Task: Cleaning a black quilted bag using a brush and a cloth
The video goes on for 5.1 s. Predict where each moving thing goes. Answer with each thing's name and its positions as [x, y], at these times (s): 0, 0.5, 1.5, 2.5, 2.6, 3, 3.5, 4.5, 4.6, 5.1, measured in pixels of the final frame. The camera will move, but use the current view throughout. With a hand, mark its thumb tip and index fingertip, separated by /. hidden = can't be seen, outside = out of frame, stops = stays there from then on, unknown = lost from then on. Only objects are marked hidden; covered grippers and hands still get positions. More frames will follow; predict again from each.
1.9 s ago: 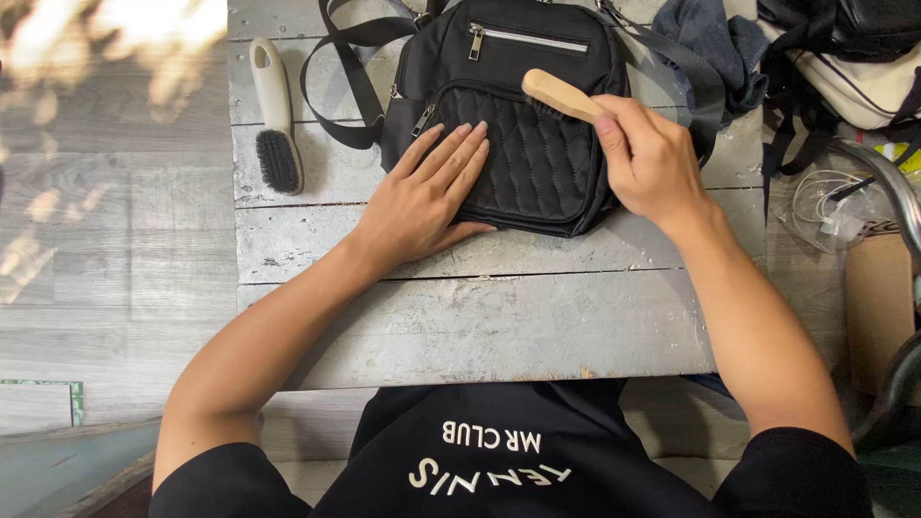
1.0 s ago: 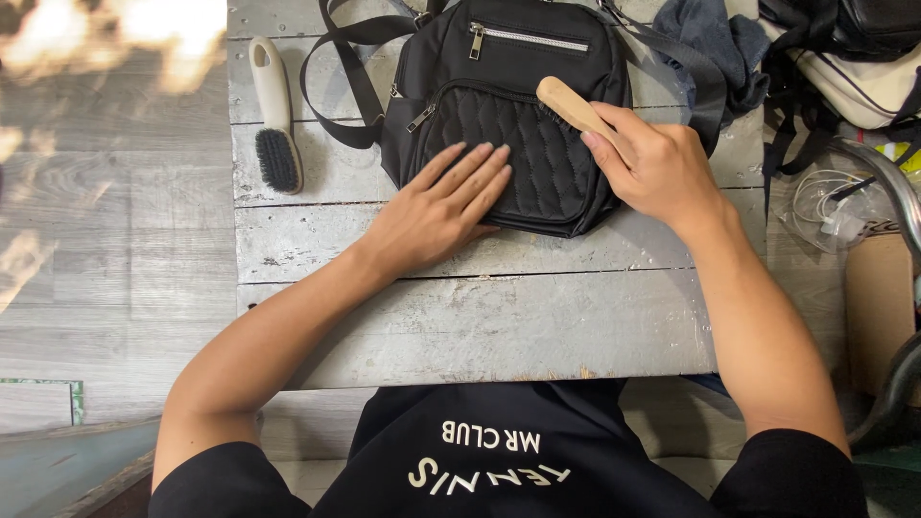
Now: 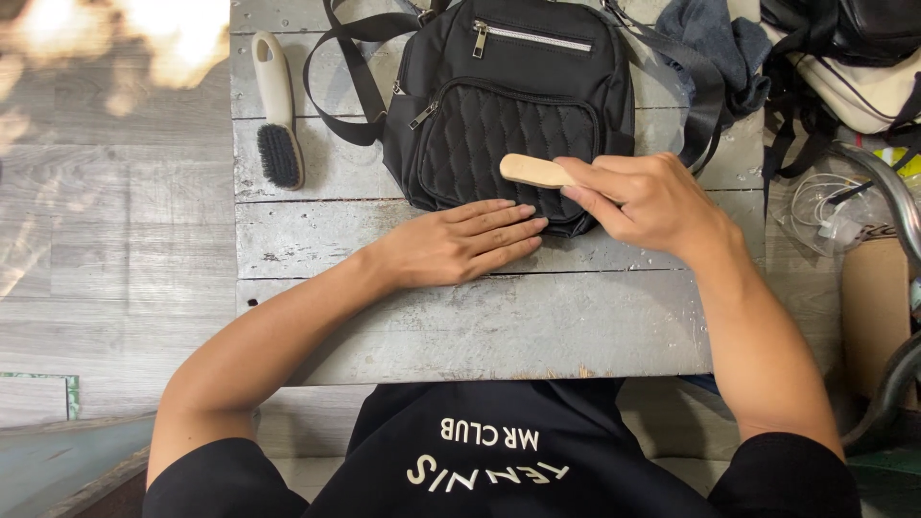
small wooden brush: [551, 174] [561, 146] [520, 199] [536, 166] [515, 205] [506, 206] [517, 194] [551, 149] [514, 206] [544, 196]
left hand: [510, 253]/[539, 242] [451, 159]/[457, 119] [450, 158]/[455, 117] [450, 158]/[455, 117] [450, 157]/[455, 116] [453, 158]/[455, 118] [452, 158]/[441, 106] stops
right hand: [573, 188]/[559, 169] [587, 162]/[562, 141] [539, 214]/[523, 188] [551, 181]/[538, 160] [530, 218]/[522, 190] [525, 223]/[511, 198] [537, 210]/[527, 193] [564, 169]/[557, 137] [531, 222]/[518, 195] [567, 209]/[550, 190]

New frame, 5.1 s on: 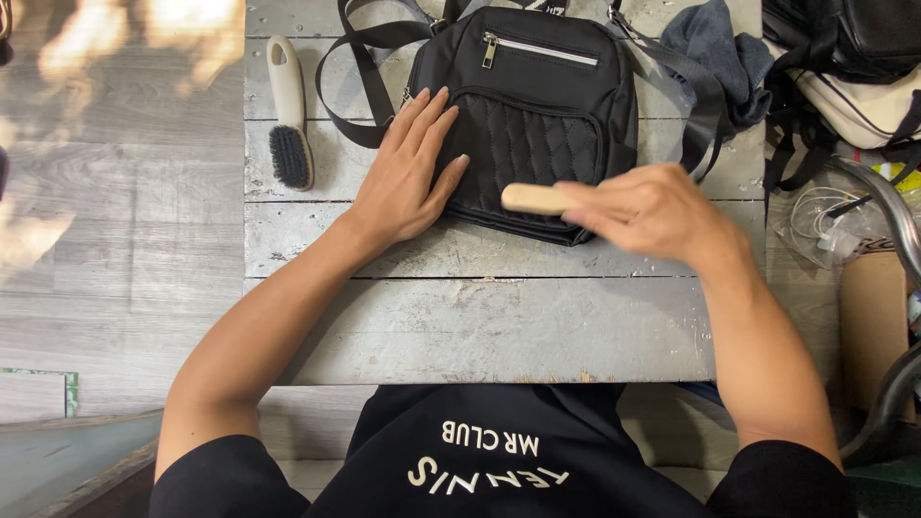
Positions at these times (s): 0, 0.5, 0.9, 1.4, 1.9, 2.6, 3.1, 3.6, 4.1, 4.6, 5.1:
small wooden brush: [551, 200] [593, 145] [600, 153] [583, 215] [600, 175] [592, 204] [601, 172] [596, 177] [590, 167] [589, 140] [600, 120]
right hand: [574, 213]/[558, 194] [614, 166]/[599, 140] [619, 174]/[611, 143] [610, 234]/[586, 205] [622, 195]/[610, 166] [618, 222]/[603, 205] [624, 189]/[607, 165] [618, 191]/[615, 190] [615, 187]/[615, 183] [605, 160]/[598, 138] [614, 139]/[620, 113]

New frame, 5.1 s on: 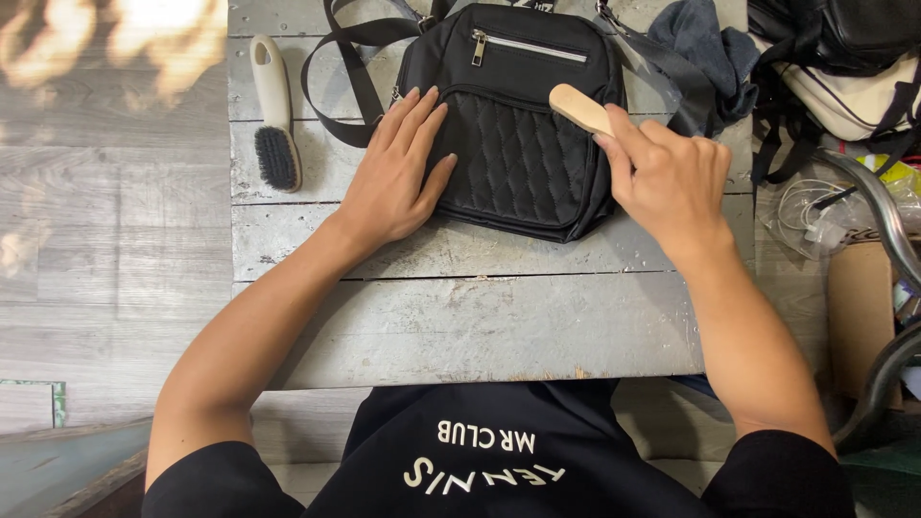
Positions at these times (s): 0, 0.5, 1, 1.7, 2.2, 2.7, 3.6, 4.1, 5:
small wooden brush: [591, 115] [552, 145] [565, 115] [515, 144] [518, 109] [484, 130] [482, 183] [488, 206] [477, 203]
left hand: [452, 158]/[444, 107] [456, 161]/[445, 107] [470, 182]/[453, 118] [489, 242]/[454, 108] [488, 251]/[428, 109] stops
right hand: [605, 134]/[611, 108] [563, 162]/[565, 135] [573, 137]/[577, 114] [529, 165]/[528, 149] [524, 129]/[532, 104] [501, 151]/[492, 121] [501, 202]/[485, 174] [509, 219]/[490, 195] [497, 218]/[479, 190]

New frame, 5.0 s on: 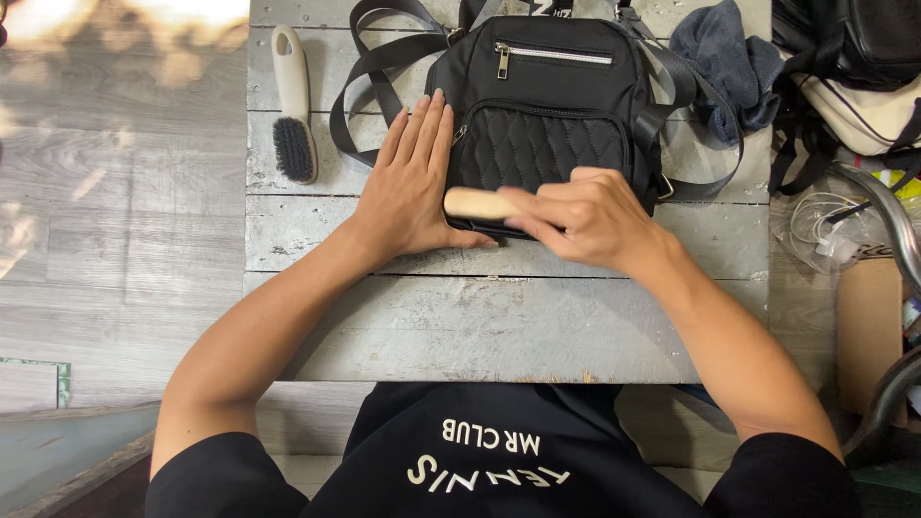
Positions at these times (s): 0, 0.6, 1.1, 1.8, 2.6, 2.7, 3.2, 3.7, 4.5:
small wooden brush: [492, 204] [503, 180] [499, 213] [509, 173] [505, 134] [510, 124] [501, 134] [528, 117] [498, 126]
right hand: [512, 220]/[495, 191] [518, 202]/[513, 169] [521, 227]/[502, 200] [525, 193]/[517, 171] [517, 156]/[516, 127] [523, 145]/[525, 118] [520, 156]/[508, 134] [535, 144]/[539, 121] [511, 151]/[514, 140]

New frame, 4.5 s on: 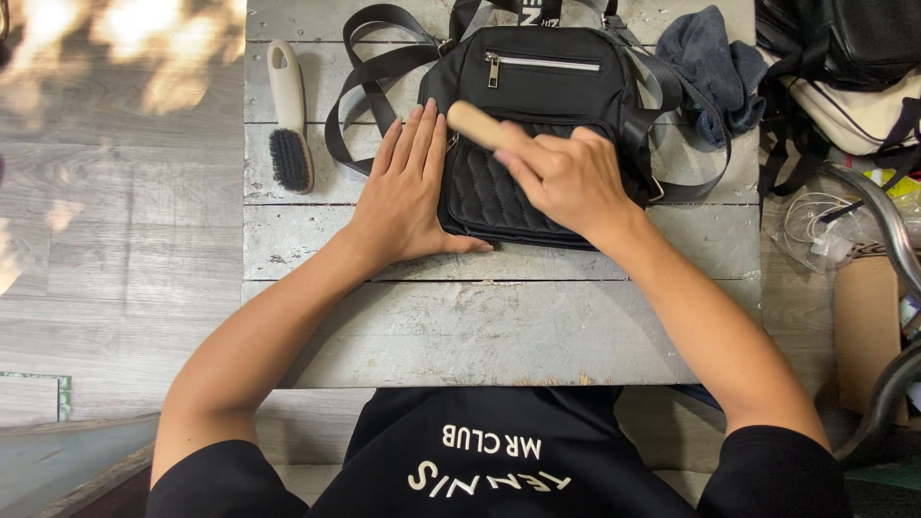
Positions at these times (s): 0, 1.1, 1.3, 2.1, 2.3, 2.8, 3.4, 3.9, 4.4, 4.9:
small wooden brush: [489, 132] [516, 138] [516, 144] [518, 198] [540, 158] [525, 212] [515, 179] [519, 171] [544, 146] [524, 204]
right hand: [502, 157]/[505, 146] [529, 165]/[525, 148] [529, 170]/[536, 160] [540, 213]/[527, 200] [555, 175]/[551, 166] [547, 225]/[534, 212] [536, 201]/[537, 200] [538, 192]/[554, 190] [556, 178]/[582, 187] [542, 210]/[553, 217]

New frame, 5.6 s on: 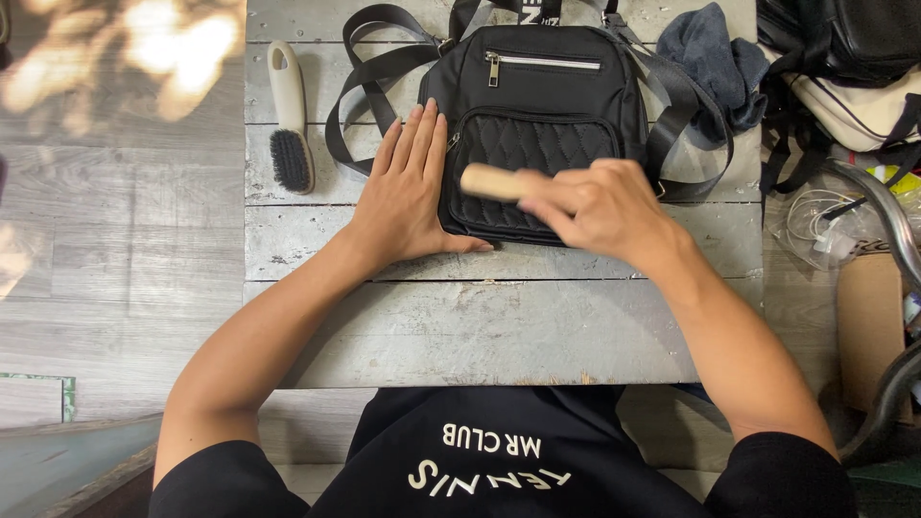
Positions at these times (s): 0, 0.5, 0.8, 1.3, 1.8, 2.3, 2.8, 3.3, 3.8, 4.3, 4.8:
small wooden brush: [508, 184] [555, 137] [541, 164] [565, 147] [531, 231] [536, 178] [496, 220] [521, 197] [527, 210] [579, 172] [553, 229]
right hand: [529, 202]/[509, 185] [564, 163]/[566, 144] [555, 187]/[573, 190] [575, 180]/[590, 174] [550, 248]/[550, 236] [550, 201]/[542, 179] [517, 236]/[494, 214] [546, 218]/[533, 208] [548, 232]/[531, 216] [595, 196]/[610, 190] [569, 249]/[586, 247]

